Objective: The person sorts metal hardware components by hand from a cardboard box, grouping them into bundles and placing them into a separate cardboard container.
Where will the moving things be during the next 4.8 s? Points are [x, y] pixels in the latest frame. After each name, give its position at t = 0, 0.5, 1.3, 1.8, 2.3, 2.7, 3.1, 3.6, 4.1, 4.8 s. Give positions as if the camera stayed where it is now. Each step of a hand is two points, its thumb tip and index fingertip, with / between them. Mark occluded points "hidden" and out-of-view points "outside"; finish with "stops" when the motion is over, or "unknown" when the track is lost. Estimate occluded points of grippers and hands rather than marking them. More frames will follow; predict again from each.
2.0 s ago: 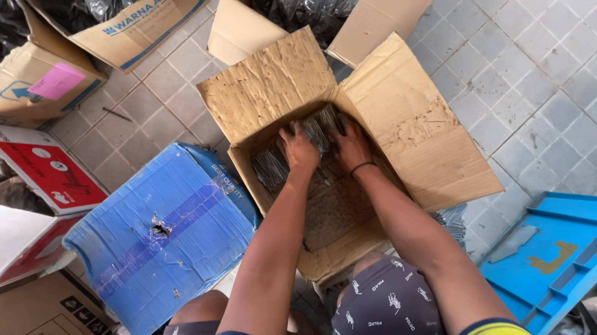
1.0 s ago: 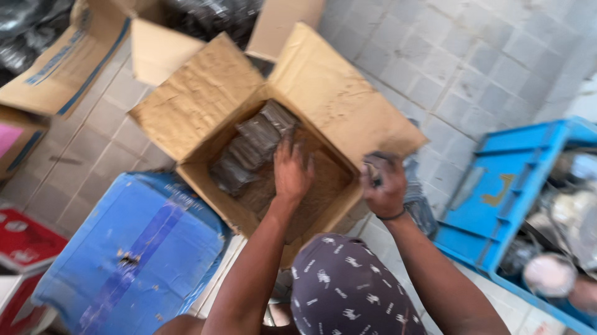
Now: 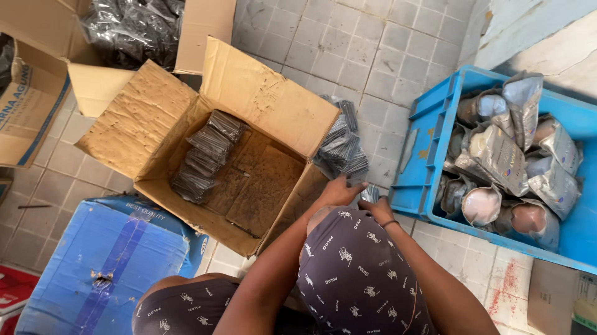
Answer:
plastic-wrapped bundle of nails: [369, 194] [249, 123] [228, 198] [228, 200] [223, 200] stops
plastic-wrapped bundle of nails: hidden hidden hidden hidden hidden [348, 123] [346, 109] [348, 135] [286, 136] [226, 177]
left hand: [374, 186]/[354, 181] [244, 130]/[240, 134] [243, 221]/[236, 215] [221, 196]/[213, 205] [250, 190]/[231, 185] [350, 161]/[357, 129] [353, 160]/[353, 137] [301, 147]/[301, 133] [274, 167]/[277, 137] [227, 180]/[221, 179]
right hand: [346, 203]/[375, 201] [255, 144]/[256, 108] [216, 209]/[218, 198] [222, 208]/[212, 189] [245, 186]/[233, 172] [346, 150]/[345, 137] [341, 123]/[331, 118] [340, 151]/[361, 119] [273, 167]/[287, 134] [221, 192]/[227, 179]

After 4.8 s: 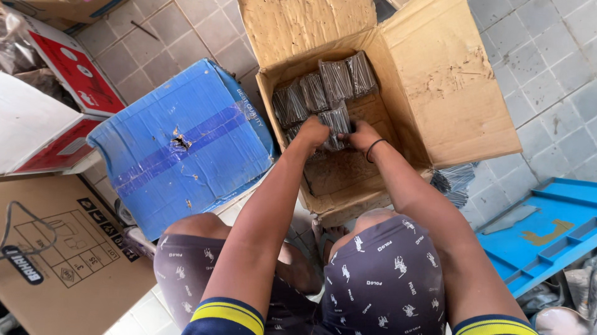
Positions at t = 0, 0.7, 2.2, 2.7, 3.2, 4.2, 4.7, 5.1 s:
plastic-wrapped bundle of nails: [295, 136] hidden [319, 154] [318, 155] [316, 156] [303, 149] stops
plastic-wrapped bundle of nails: [335, 126] [331, 126] [331, 137] stops
left hand: [336, 130]/[325, 123] [318, 133]/[318, 139] [321, 144]/[328, 137] [320, 146]/[327, 137] [324, 144]/[328, 133] [293, 116]/[284, 109] outside outside
right hand: [321, 137]/[330, 127] [320, 150]/[324, 148] [309, 189]/[296, 171] [304, 192]/[296, 183] [309, 194]/[312, 194] [333, 126]/[328, 107] [156, 179]/[147, 155] [149, 207]/[142, 189]

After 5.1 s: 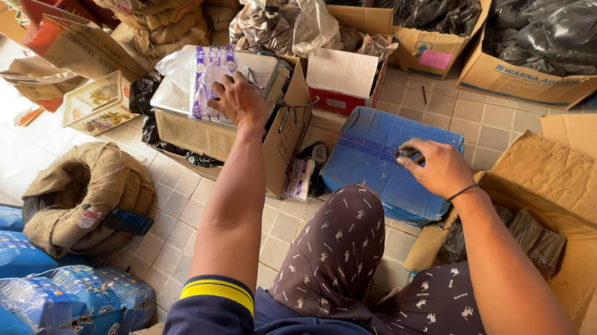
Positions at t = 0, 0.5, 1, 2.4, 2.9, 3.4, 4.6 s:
plastic-wrapped bundle of nails: hidden hidden hidden outside [541, 286] [522, 283] [542, 294]
left hand: [249, 87]/[241, 78] [487, 157]/[483, 148] outside outside [559, 267]/[568, 298] [545, 281]/[537, 282] outside
right hand: [400, 164]/[403, 154] [479, 181]/[489, 170] outside outside [516, 292]/[585, 281] [521, 288]/[541, 293] outside

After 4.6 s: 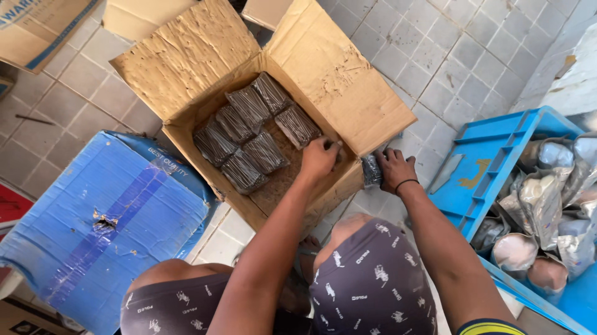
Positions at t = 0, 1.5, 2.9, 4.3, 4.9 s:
plastic-wrapped bundle of nails: [372, 169] [282, 130] stops
plastic-wrapped bundle of nails: hidden [379, 166] [355, 164] [268, 201] [270, 202]
left hand: [342, 145]/[343, 156] [283, 144]/[280, 146] [354, 160]/[352, 138] [258, 184]/[260, 189] [266, 195]/[266, 194]
right hand: [385, 188]/[376, 158] [306, 151]/[304, 136] [333, 176]/[355, 144] [267, 198]/[274, 195] [255, 187]/[260, 181]

